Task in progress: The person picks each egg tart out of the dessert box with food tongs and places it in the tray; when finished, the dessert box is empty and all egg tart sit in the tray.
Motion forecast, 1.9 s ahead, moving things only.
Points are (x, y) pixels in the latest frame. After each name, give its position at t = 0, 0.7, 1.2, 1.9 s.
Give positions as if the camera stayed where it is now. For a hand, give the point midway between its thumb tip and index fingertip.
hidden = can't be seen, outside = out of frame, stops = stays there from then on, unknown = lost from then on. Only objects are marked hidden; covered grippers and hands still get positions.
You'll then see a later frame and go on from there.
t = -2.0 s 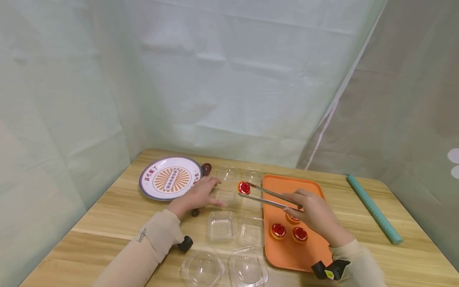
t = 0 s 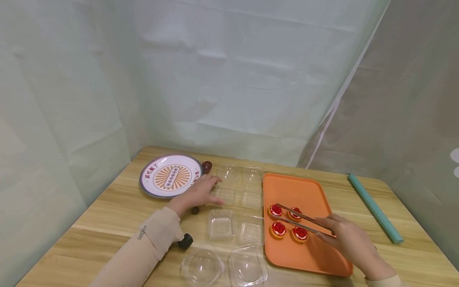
metal food tongs: (303, 222) (302, 221) (318, 217) (334, 213)
right hand: (309, 231) (308, 229) (321, 228) (337, 226)

